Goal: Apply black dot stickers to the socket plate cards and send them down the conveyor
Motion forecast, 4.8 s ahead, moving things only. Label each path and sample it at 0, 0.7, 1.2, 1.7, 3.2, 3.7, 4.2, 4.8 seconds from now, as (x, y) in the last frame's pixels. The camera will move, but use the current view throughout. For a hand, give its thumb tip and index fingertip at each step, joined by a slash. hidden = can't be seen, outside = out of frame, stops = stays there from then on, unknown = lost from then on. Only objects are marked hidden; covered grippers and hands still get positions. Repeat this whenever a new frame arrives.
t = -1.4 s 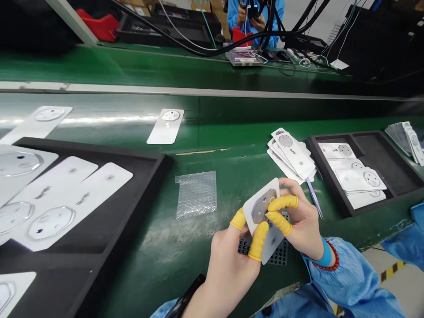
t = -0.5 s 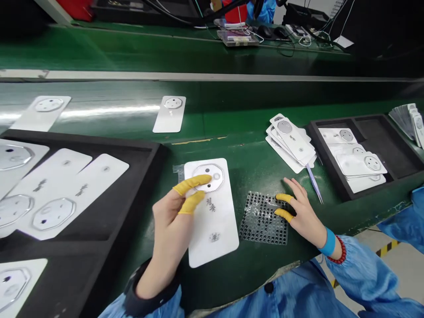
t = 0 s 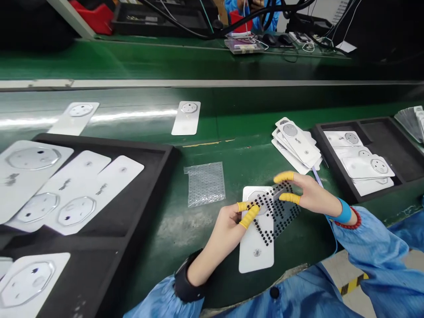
clear sheet of black dot stickers: (273, 213) (267, 217) (262, 197) (279, 195) (279, 195) (279, 195) (260, 200) (261, 202)
white socket plate card: (256, 229) (256, 229) (236, 207) (257, 219) (307, 180) (348, 165) (367, 164) (367, 164)
left hand: (265, 212)/(265, 216) (265, 211)/(263, 221) (243, 200)/(237, 195) (254, 222)/(252, 198) (241, 215)/(240, 193) (244, 211)/(245, 197) (249, 199)/(241, 186) (257, 207)/(238, 193)
right hand: (281, 197)/(277, 188) (264, 212)/(258, 212) (277, 202)/(272, 206) (257, 201)/(254, 204) (331, 160)/(336, 154) (338, 170)/(342, 164) (280, 207)/(266, 206) unknown

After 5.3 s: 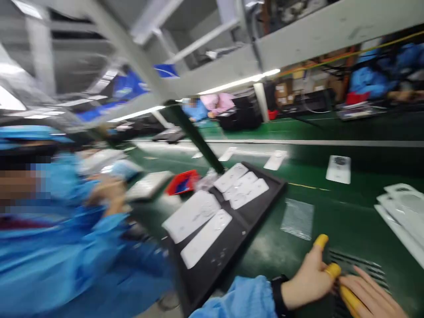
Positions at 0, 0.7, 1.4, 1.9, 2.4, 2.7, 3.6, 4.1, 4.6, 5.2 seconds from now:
clear sheet of black dot stickers: (358, 278) (364, 292) (364, 292) (364, 292) (364, 292) (379, 310) (370, 315) (387, 317) outside outside
white socket plate card: (339, 169) (349, 160) (387, 276) (392, 274) (319, 227) (326, 244) (342, 284) (341, 261) (360, 287) (384, 272)
left hand: (350, 277)/(328, 244) (357, 161)/(347, 158) (368, 297)/(361, 265) (360, 297)/(384, 290) (324, 237)/(312, 208) (331, 244)/(330, 248) (347, 280)/(342, 284) (343, 267)/(316, 220) (346, 306)/(364, 306) (352, 295)/(349, 254)
right hand: (352, 306)/(338, 296) (388, 274)/(385, 282) (393, 278)/(390, 272) (393, 285)/(417, 265) (379, 279)/(384, 254) (386, 281)/(380, 275) (357, 282)/(350, 292) (380, 275)/(380, 278) (365, 268)/(367, 267) outside

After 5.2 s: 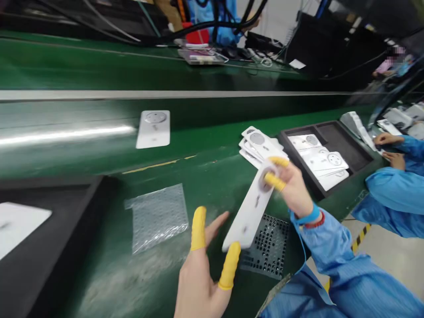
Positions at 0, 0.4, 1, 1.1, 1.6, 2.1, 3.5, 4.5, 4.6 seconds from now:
clear sheet of black dot stickers: (266, 246) (266, 246) (246, 242) (242, 237) (243, 241) (252, 239) (261, 217) stops
white socket plate card: (252, 205) (293, 185) (334, 165) stops
white socket plate card: (154, 129) (154, 129) (154, 129) (154, 129) (154, 129) (154, 129) hidden (251, 222) (252, 221)
left hand: (237, 245)/(226, 214) (233, 242)/(236, 223) (243, 237)/(235, 217) (243, 234)/(237, 226) (234, 232)/(232, 240) (231, 228)/(218, 239) unknown

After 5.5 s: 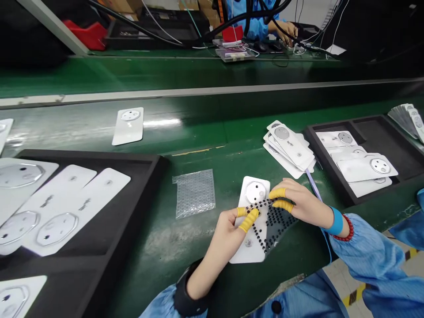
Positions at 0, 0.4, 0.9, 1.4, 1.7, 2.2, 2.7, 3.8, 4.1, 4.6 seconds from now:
clear sheet of black dot stickers: (272, 223) (267, 228) (267, 228) (267, 222) (278, 227) (278, 227) (278, 227) (278, 227) (267, 227) (258, 224)
white socket plate card: (251, 219) (251, 219) (251, 219) (222, 202) (256, 218) (260, 221) (269, 213) (375, 163) stops
left hand: (260, 212)/(260, 216) (261, 213)/(258, 225) (250, 218)/(248, 221) (236, 206)/(229, 193) (256, 233)/(259, 227) (259, 239)/(265, 231) (251, 246)/(267, 253) (265, 221)/(256, 197) (248, 223)/(251, 220) (261, 213)/(254, 205)
right hand: (276, 204)/(270, 199) (263, 215)/(257, 217) (260, 216)/(260, 227) (267, 207)/(267, 213) (269, 201)/(266, 201) (267, 206)/(262, 206) (269, 211)/(270, 177) (388, 145)/(393, 145) (296, 193)/(291, 181) (269, 211)/(263, 206)

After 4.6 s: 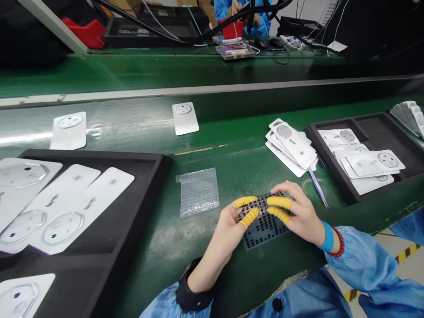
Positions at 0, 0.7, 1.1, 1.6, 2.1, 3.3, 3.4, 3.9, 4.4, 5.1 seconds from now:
clear sheet of black dot stickers: (264, 220) (263, 238) (274, 227) (274, 227) (274, 227) (265, 229) (266, 230) (262, 223) (264, 222) (264, 217)
white socket plate card: (185, 117) (185, 117) (194, 101) (225, 143) (278, 213) (224, 207) (245, 223) (245, 223) (245, 223) (207, 205)
left hand: (265, 209)/(258, 202) (266, 213)/(255, 201) (218, 114)/(210, 109) unknown
right hand: (272, 207)/(267, 203) (276, 217)/(263, 225) (272, 214)/(269, 222) (286, 190)/(283, 191) (278, 198)/(278, 199) (279, 203)/(267, 202) (277, 206)/(267, 203) (263, 214)/(255, 214) (261, 217)/(254, 219) (266, 208)/(265, 211)

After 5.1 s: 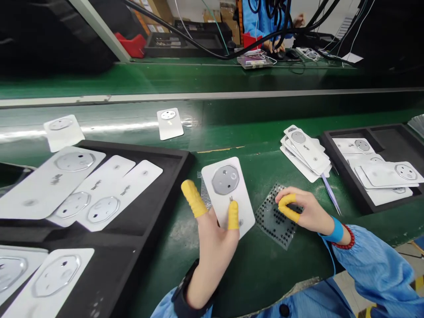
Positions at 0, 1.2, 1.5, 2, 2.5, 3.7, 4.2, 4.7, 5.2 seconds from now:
clear sheet of black dot stickers: (278, 216) (273, 188) (273, 188) (273, 188) (273, 188) (273, 188) (273, 188) (261, 217) (260, 225)
white socket plate card: (229, 200) (280, 225) (280, 237) (280, 233) (279, 245) (278, 240) (390, 174) (397, 177) (397, 177)
left hand: (242, 205)/(217, 181) (263, 254)/(282, 250) (273, 252)/(277, 225) (269, 250)/(283, 234) (275, 251)/(268, 215) (272, 245)/(272, 218) (261, 187)/(260, 176) (258, 214)/(258, 202) (264, 213)/(258, 207)
right hand: (280, 208)/(279, 211) (281, 222)/(281, 196) (281, 220)/(280, 198) (281, 218)/(282, 197) (278, 214)/(276, 195) (277, 211)/(275, 194) (409, 157)/(421, 166) (273, 198)/(269, 183) (268, 210)/(265, 209)

